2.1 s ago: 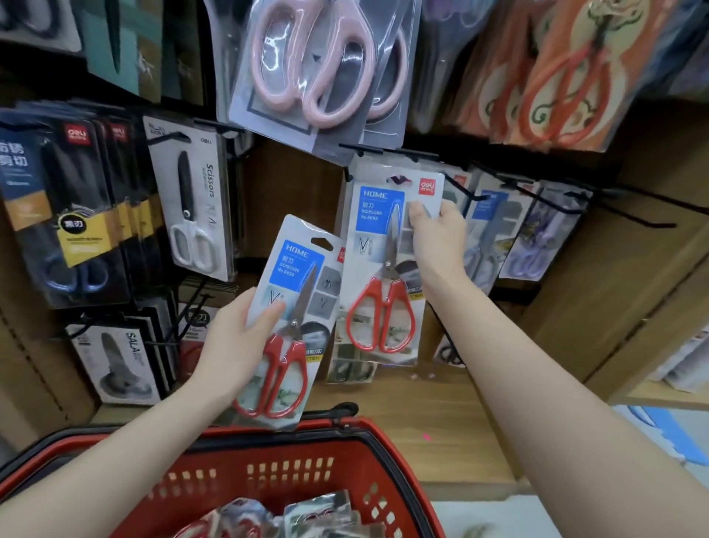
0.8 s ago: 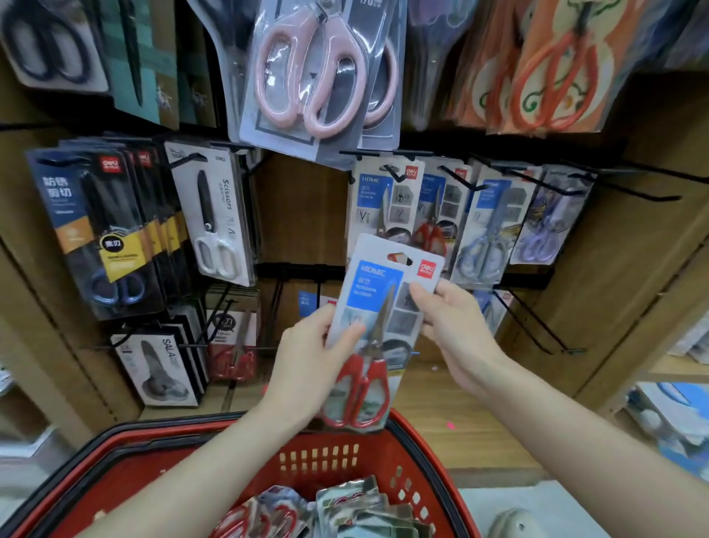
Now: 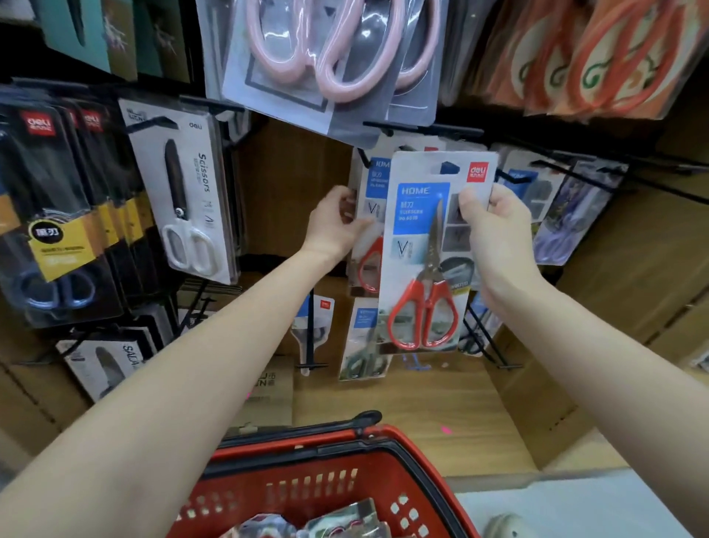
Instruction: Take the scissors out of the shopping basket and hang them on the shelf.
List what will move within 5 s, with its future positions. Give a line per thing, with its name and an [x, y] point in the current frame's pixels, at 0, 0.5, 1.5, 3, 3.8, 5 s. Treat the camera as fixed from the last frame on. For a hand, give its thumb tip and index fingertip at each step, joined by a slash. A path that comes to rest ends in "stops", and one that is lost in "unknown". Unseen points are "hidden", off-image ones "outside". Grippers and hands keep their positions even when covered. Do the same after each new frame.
red-handled scissors pack: [371, 227] [353, 232] hidden hidden hidden hidden
red-handled scissors pack: [432, 253] [416, 248] [384, 231] stops
left hand: [372, 213]/[361, 192] [350, 200]/[344, 199] [233, 441]/[242, 433] outside outside outside
right hand: [465, 187]/[451, 188] [448, 179]/[436, 188] [378, 383]/[378, 373] outside outside outside

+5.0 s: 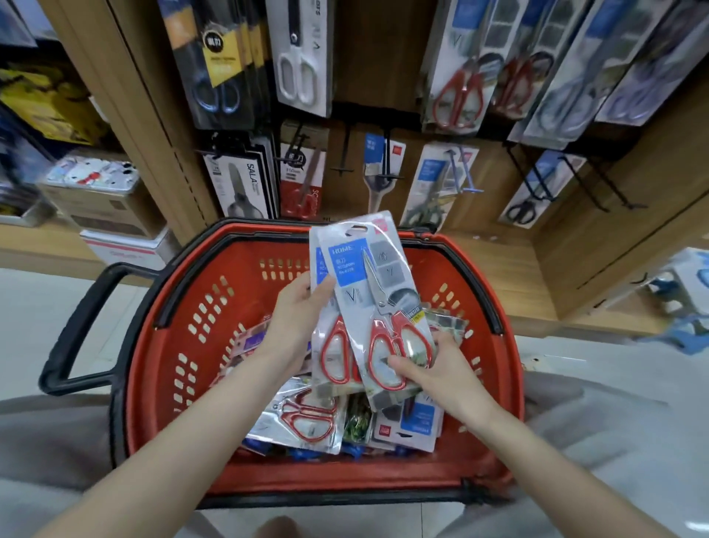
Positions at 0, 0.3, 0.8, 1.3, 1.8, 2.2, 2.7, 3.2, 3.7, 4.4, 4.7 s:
red-handled scissors pack: [330, 316] [358, 288] [378, 188] [388, 155] [397, 149] [376, 141] [387, 134] [567, 117] [582, 50] [546, 65] [535, 47]
red-handled scissors pack: [377, 305] [411, 303] [514, 156] [506, 89] [501, 68] [477, 60] [478, 38] [502, 19] [474, 45] [461, 49] [465, 49]
left hand: [334, 276]/[347, 272] [378, 262]/[380, 250] [368, 156]/[380, 148] [381, 124]/[388, 124] [390, 118]/[397, 120] [370, 107]/[377, 109] [380, 97]/[389, 96] [516, 110]/[516, 92] [460, 59]/[438, 39] [438, 46]/[429, 40] [441, 52]/[434, 43]
right hand: [382, 356]/[406, 336] [417, 298]/[415, 289] [527, 135]/[517, 147] [528, 65]/[517, 75] [524, 40]/[515, 54] [496, 33]/[494, 44] [490, 63]/[505, 55] [599, 83]/[583, 83] [617, 10]/[609, 30] [575, 11]/[575, 31] [564, 18]/[573, 30]

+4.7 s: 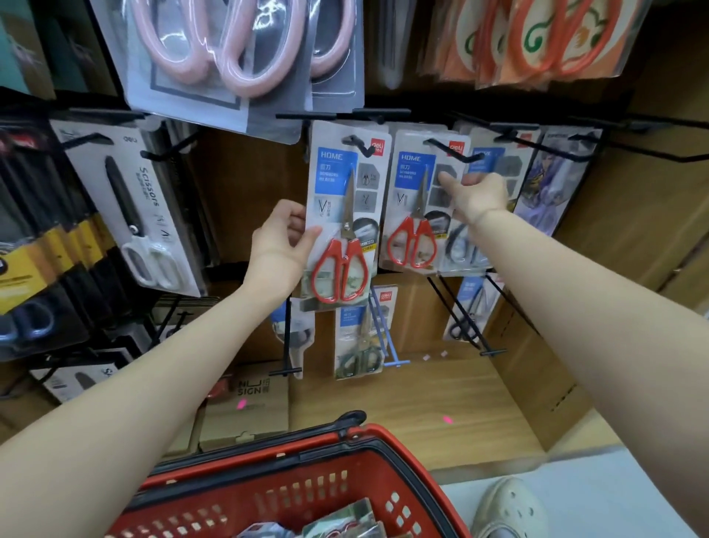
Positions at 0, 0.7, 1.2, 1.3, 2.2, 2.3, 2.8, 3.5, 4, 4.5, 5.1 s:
red-handled scissors pack: [346, 215] [340, 229] stops
red-handled scissors pack: outside outside outside outside outside outside outside outside outside outside [445, 437]
left hand: [318, 222]/[308, 214] [256, 475]/[262, 453] outside outside outside outside outside outside outside outside [240, 479]/[248, 436]
right hand: [442, 172]/[455, 179] [390, 432]/[390, 411] outside outside outside/[372, 530] outside/[374, 521] outside [398, 517]/[392, 504] outside outside/[354, 535] [466, 348]/[446, 352]

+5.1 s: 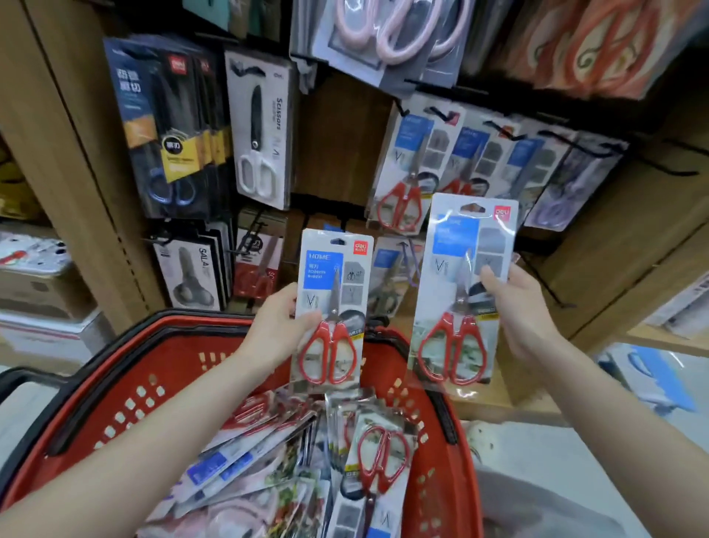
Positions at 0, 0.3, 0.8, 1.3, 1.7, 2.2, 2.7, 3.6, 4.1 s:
red-handled scissors pack: [462, 294] [460, 226] [438, 200] [419, 185] [420, 179] [417, 190] [413, 195] [421, 177] [432, 211]
red-handled scissors pack: [331, 311] [341, 266] [342, 253] [341, 258] [327, 257] [349, 248] [348, 284] [350, 262] [335, 270]
left hand: [320, 312]/[328, 289] [329, 265]/[334, 247] [330, 249]/[334, 236] [328, 255]/[335, 242] [315, 252]/[322, 241] [337, 242]/[342, 229] [336, 265]/[350, 259] [335, 232]/[343, 227] [322, 241]/[327, 232]
right hand: [482, 263]/[467, 266] [482, 201]/[469, 208] [459, 183]/[452, 181] [437, 168]/[433, 172] [434, 161]/[436, 175] [431, 183]/[441, 183] [431, 181]/[432, 181] [437, 194]/[428, 190] [458, 216]/[443, 210]

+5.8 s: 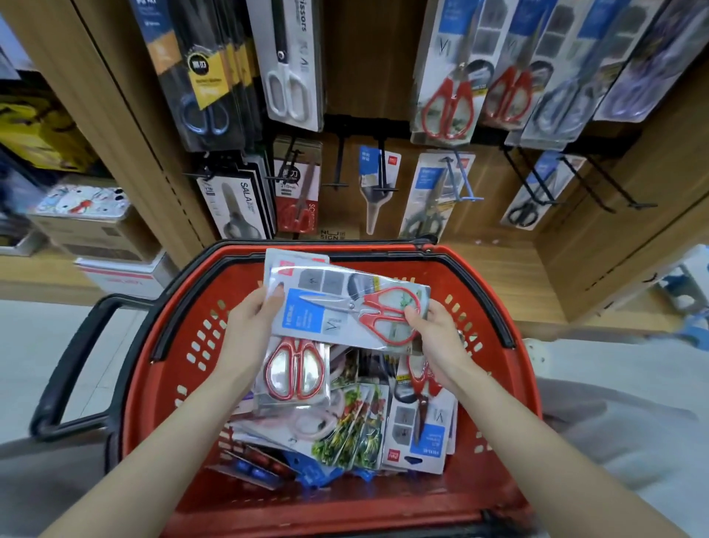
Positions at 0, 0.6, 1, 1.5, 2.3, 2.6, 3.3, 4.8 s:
red-handled scissors pack: [349, 307] [374, 298] [422, 268] [493, 105] [460, 63] [469, 48] [469, 48] [513, 32]
red-handled scissors pack: [295, 344] [316, 313] [365, 252] [383, 175] [367, 175] [383, 170] [586, 129] [581, 98]
left hand: [282, 286]/[296, 290] [336, 242]/[344, 255] [397, 184]/[401, 184] [385, 132]/[393, 109] [365, 134]/[369, 124] [376, 132]/[378, 130] [486, 122]/[495, 103] outside
right hand: [402, 309]/[400, 303] [400, 277]/[410, 248] [433, 215]/[454, 194] [539, 33]/[526, 41] [494, 13]/[496, 30] [496, 43]/[512, 35] [633, 70]/[617, 68] [633, 19]/[618, 36]

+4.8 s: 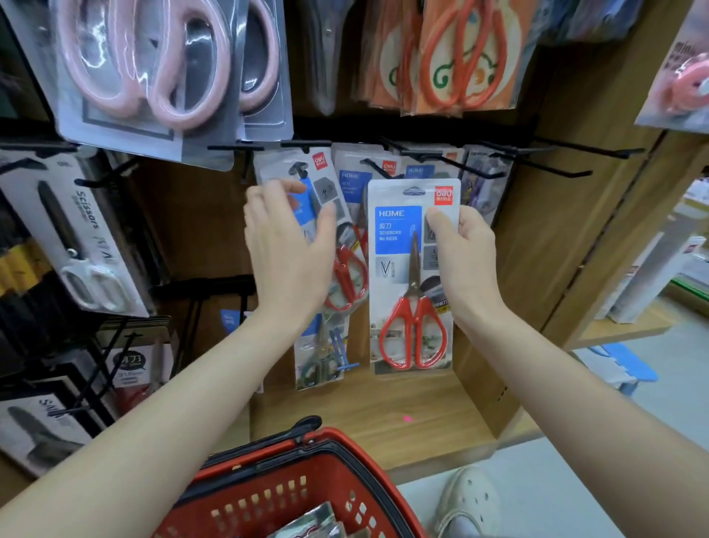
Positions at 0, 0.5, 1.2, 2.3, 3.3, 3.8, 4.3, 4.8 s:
red-handled scissors pack: [323, 227] [296, 224] [296, 224] [295, 220] [304, 228] stops
red-handled scissors pack: [413, 275] [407, 275] [398, 257] [379, 240] [369, 215] stops
left hand: [329, 199]/[309, 188] [400, 186]/[397, 187] [264, 228]/[228, 204] [326, 212]/[326, 197] [235, 404]/[235, 393] outside outside outside
right hand: [432, 207]/[425, 220] [426, 191]/[417, 195] [412, 169]/[411, 179] [398, 167]/[390, 180] [351, 346]/[351, 335] outside outside [311, 525]/[333, 498]

